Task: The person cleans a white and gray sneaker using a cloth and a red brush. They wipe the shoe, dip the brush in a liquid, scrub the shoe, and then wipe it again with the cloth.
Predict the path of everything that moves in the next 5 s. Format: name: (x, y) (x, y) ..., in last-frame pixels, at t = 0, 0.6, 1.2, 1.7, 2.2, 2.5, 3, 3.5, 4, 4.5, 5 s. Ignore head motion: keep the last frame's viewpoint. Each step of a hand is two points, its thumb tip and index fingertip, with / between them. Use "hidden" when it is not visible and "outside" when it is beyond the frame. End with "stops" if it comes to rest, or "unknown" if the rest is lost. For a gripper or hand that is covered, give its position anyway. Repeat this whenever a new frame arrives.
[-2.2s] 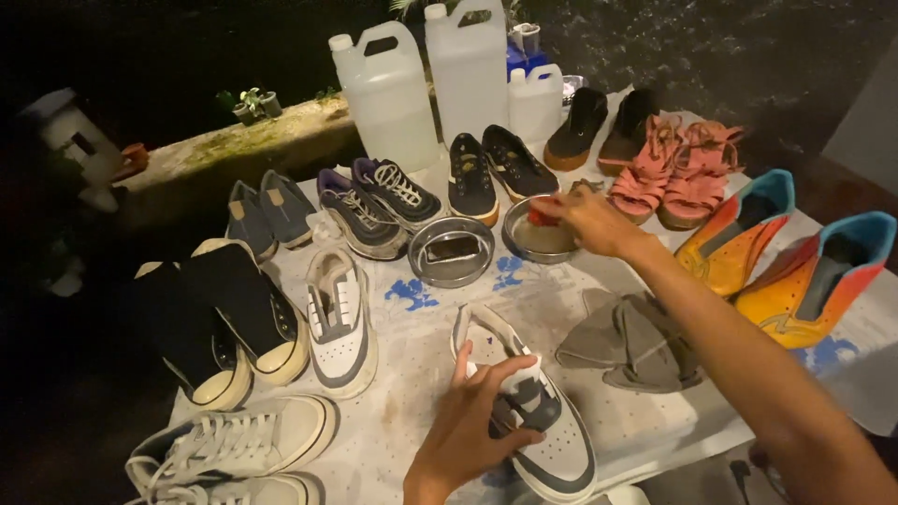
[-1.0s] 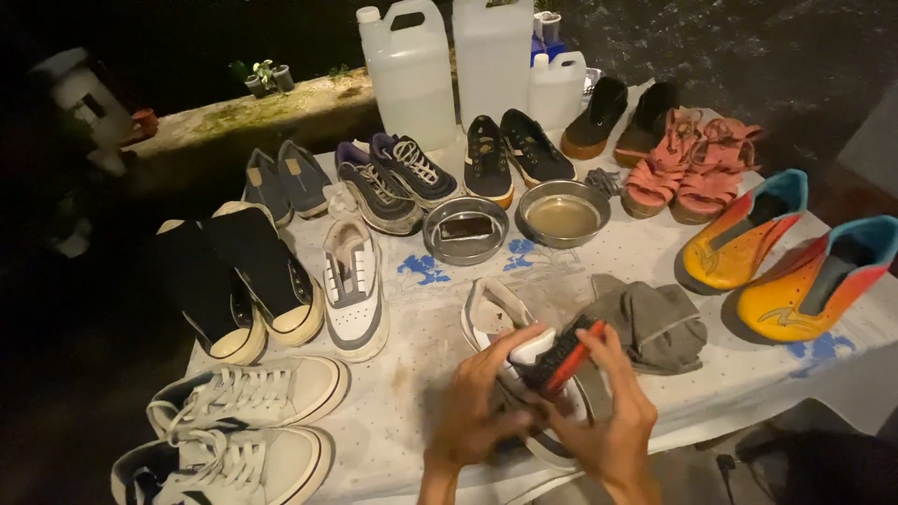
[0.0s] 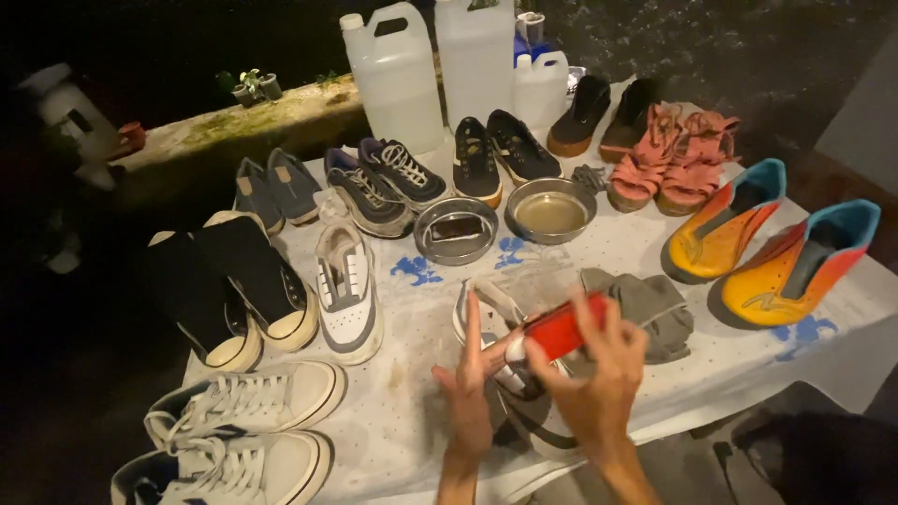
white and gray sneaker: (516, 370) (517, 362) (526, 368) (534, 368) (541, 369) (541, 367) (525, 364) (516, 356) (511, 354) (512, 354) (518, 362)
red scrub brush: (564, 330) (540, 359) (556, 335) (605, 345) (601, 354) (599, 351) (545, 345) (535, 340) (538, 344) (543, 338) (543, 347)
left hand: (434, 371)/(469, 287) (435, 362)/(477, 285) (446, 360)/(476, 283) (537, 338)/(481, 291) (549, 336)/(491, 290) (548, 351)/(495, 293) (538, 361)/(467, 288) (532, 366)/(467, 292) (537, 362)/(474, 289) (544, 359)/(475, 290) (549, 353)/(474, 292)
right hand: (510, 348)/(561, 294) (520, 373)/(556, 314) (527, 359)/(572, 298) (565, 359)/(616, 306) (564, 372)/(614, 315) (567, 370)/(615, 312) (516, 366)/(564, 310) (514, 362)/(559, 308) (522, 361)/(562, 307) (522, 360)/(565, 297) (527, 369)/(566, 306)

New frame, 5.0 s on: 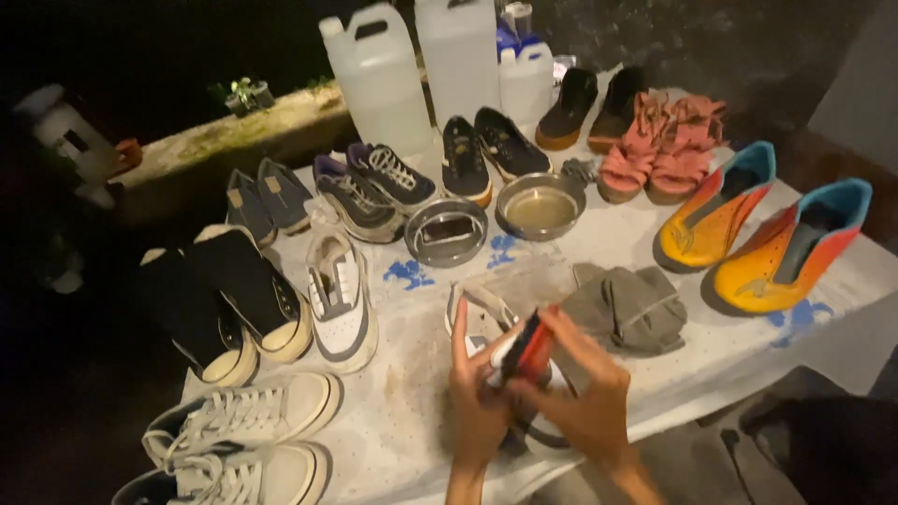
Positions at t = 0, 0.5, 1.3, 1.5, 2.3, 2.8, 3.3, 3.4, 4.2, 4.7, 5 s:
white and gray sneaker: (505, 365) (498, 354) (506, 358) (516, 371) (516, 366) (515, 367) (510, 364) (509, 364) (519, 367) (525, 359) (526, 370)
red scrub brush: (530, 348) (526, 348) (528, 359) (538, 343) (537, 361) (542, 355) (537, 359) (543, 343) (534, 327) (566, 334) (573, 345)
left hand: (535, 355)/(459, 295) (518, 375)/(460, 294) (455, 372)/(463, 295) (451, 377)/(461, 295) (438, 370)/(465, 293) (443, 362)/(469, 289) (483, 330)/(488, 274) (470, 328)/(493, 277) (460, 317)/(471, 278) (542, 349)/(464, 284) (520, 347)/(464, 283)
right hand: (516, 370)/(551, 305) (497, 373)/(541, 306) (510, 390)/(542, 322) (523, 363)/(556, 300) (506, 393)/(559, 323) (510, 388)/(558, 329) (512, 394)/(555, 332) (514, 386)/(558, 325) (535, 345)/(525, 339) (568, 387)/(574, 284) (569, 400)/(583, 292)

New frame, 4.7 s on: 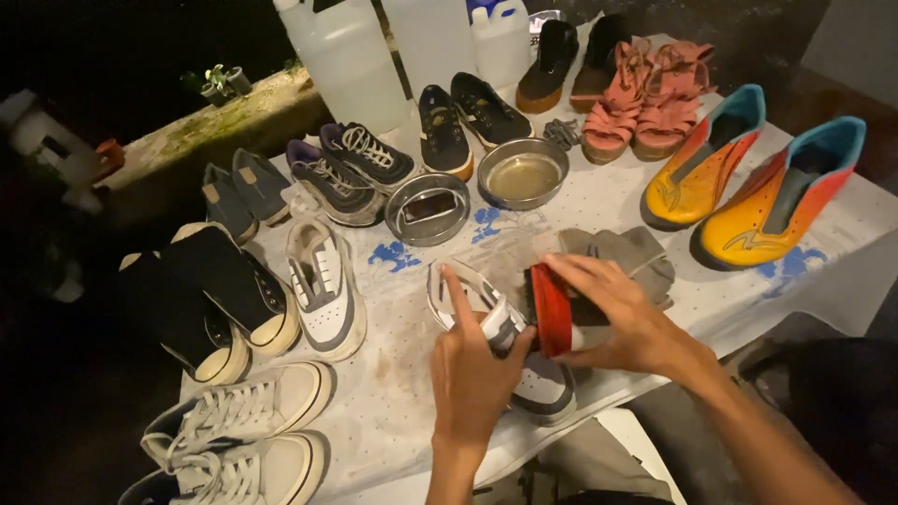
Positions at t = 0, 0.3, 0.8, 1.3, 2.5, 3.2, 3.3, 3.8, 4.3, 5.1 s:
white and gray sneaker: (508, 339) (511, 349) (509, 350) (506, 347) (494, 354) (474, 360) (473, 358) (478, 357) (482, 360) (490, 360)
red scrub brush: (549, 310) (555, 321) (525, 309) (523, 314) (492, 300) (501, 305) (491, 327) (507, 321) (509, 333) (537, 293)
left hand: (525, 327)/(440, 268) (503, 326)/(442, 266) (500, 322)/(472, 278) (496, 319)/(473, 290) (461, 314)/(492, 310) (390, 309)/(497, 309) (387, 308)/(499, 308) (405, 301)/(511, 297) (428, 283)/(505, 265) (426, 261)/(497, 245)
right hand: (555, 362)/(551, 259) (555, 377)/(562, 266) (526, 356)/(506, 294) (522, 353)/(500, 293) (478, 334)/(475, 272) (475, 337)/(493, 283) (473, 355)/(486, 294) (492, 362)/(499, 294) (501, 371)/(495, 321) (514, 340)/(519, 292)

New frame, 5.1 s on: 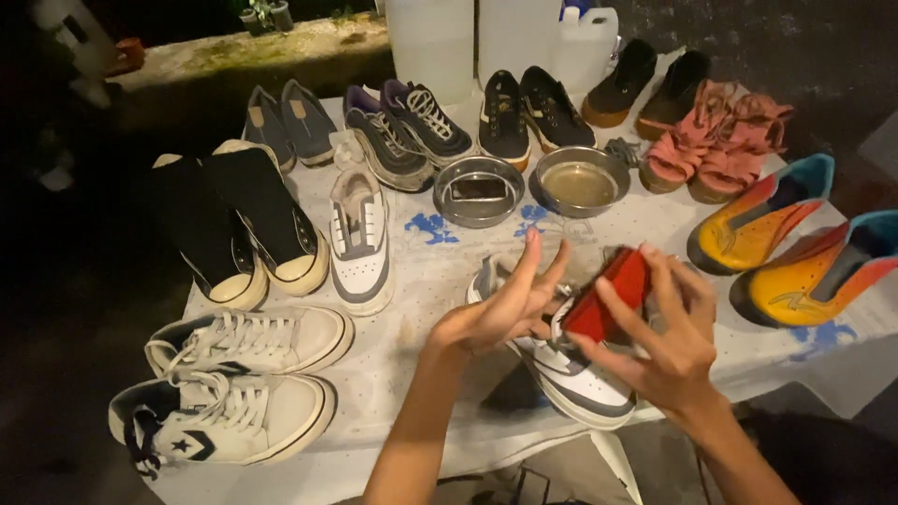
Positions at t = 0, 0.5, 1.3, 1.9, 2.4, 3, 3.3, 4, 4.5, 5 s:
white and gray sneaker: (553, 351) (551, 348) (554, 344) (567, 350) (562, 350) (580, 350) (580, 349) (584, 340) stops
red scrub brush: (608, 297) (582, 308) (584, 315) (585, 294) (581, 327) (633, 300) (633, 311) (623, 319) (601, 327) (640, 318)
left hand: (527, 236)/(574, 240) (526, 236)/(575, 234) (505, 239)/(561, 232) (503, 255)/(557, 233) (501, 252)/(560, 235) (489, 257)/(553, 237) (505, 266)/(552, 242) (545, 279)/(557, 243) (575, 293)/(566, 240) (587, 356)/(556, 239)
right hand: (566, 338)/(596, 292) (556, 347)/(575, 304) (557, 353)/(577, 306) (564, 329)/(581, 264) (560, 369)/(563, 311) (599, 344)/(645, 279) (604, 349)/(634, 301) (616, 348)/(612, 319) (601, 355)/(591, 331) (625, 355)/(625, 323)

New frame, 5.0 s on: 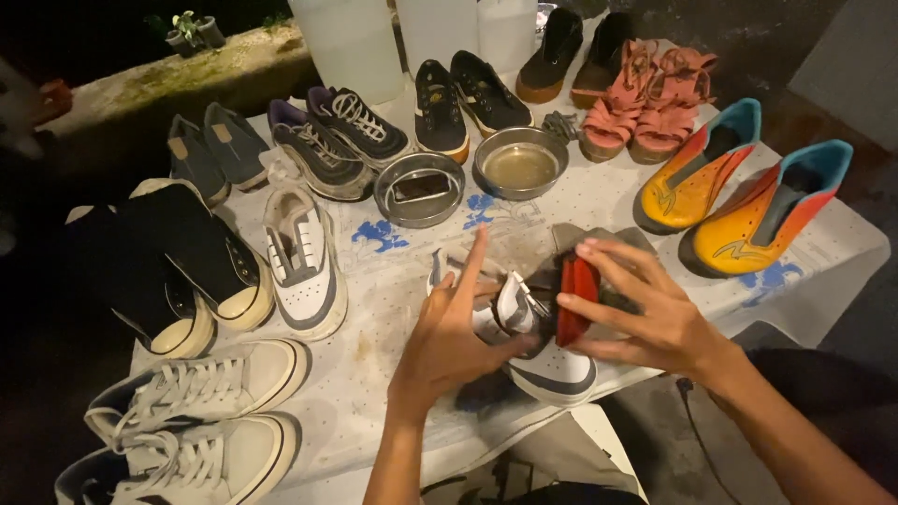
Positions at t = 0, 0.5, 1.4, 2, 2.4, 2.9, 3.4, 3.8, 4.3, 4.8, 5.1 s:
red scrub brush: (574, 297) (543, 301) (521, 279) (561, 278) (567, 275) (571, 279) (531, 274) (536, 251) (515, 279) (530, 270) (574, 255)
left hand: (527, 345)/(482, 229) (515, 314)/(495, 236) (486, 291)/(474, 229) (515, 276)/(468, 229) (516, 285)/(474, 223) (526, 299)/(472, 241) (511, 308)/(472, 229) (519, 301)/(465, 226) (521, 301)/(461, 228) (521, 301)/(464, 235) (520, 296)/(475, 240)
right hand: (566, 337)/(558, 306) (542, 333)/(526, 309) (499, 317)/(509, 257) (575, 315)/(567, 245) (572, 300)/(576, 255) (562, 299)/(575, 249) (510, 309)/(525, 241) (504, 289)/(533, 230) (497, 301)/(519, 235) (516, 295)/(533, 230) (555, 275)/(573, 218)

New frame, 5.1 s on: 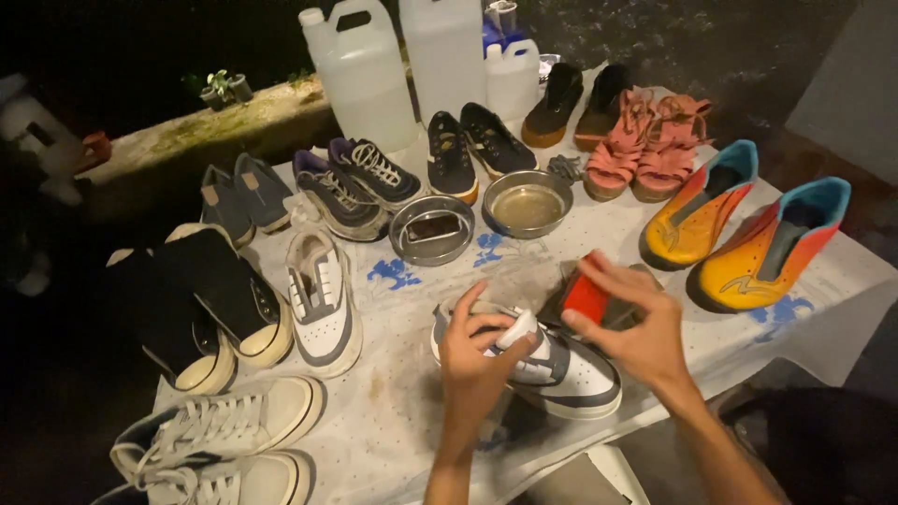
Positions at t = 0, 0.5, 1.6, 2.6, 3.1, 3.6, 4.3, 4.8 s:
white and gray sneaker: (536, 359) (537, 362) (530, 353) (530, 353) (534, 352) (522, 350) (511, 348) (495, 351)
red scrub brush: (584, 296) (593, 305) (593, 304) (528, 260) stops
gray cloth: (626, 306) (626, 306) (626, 306) (626, 306) (645, 316) (566, 346) (537, 352) (524, 341)
left hand: (533, 336)/(489, 281) (518, 330)/(500, 258) (412, 290)/(420, 276) (467, 318)/(477, 292) (512, 301)/(528, 277) (506, 280)/(532, 265) (498, 264)/(528, 250) (467, 271)/(503, 250)
right hand: (566, 315)/(581, 261) (570, 327)/(587, 273) (597, 333)/(606, 281) (557, 243)/(555, 239) (650, 310)/(659, 271) (554, 354)/(551, 310) (540, 361)/(529, 307) (522, 318)/(524, 300)

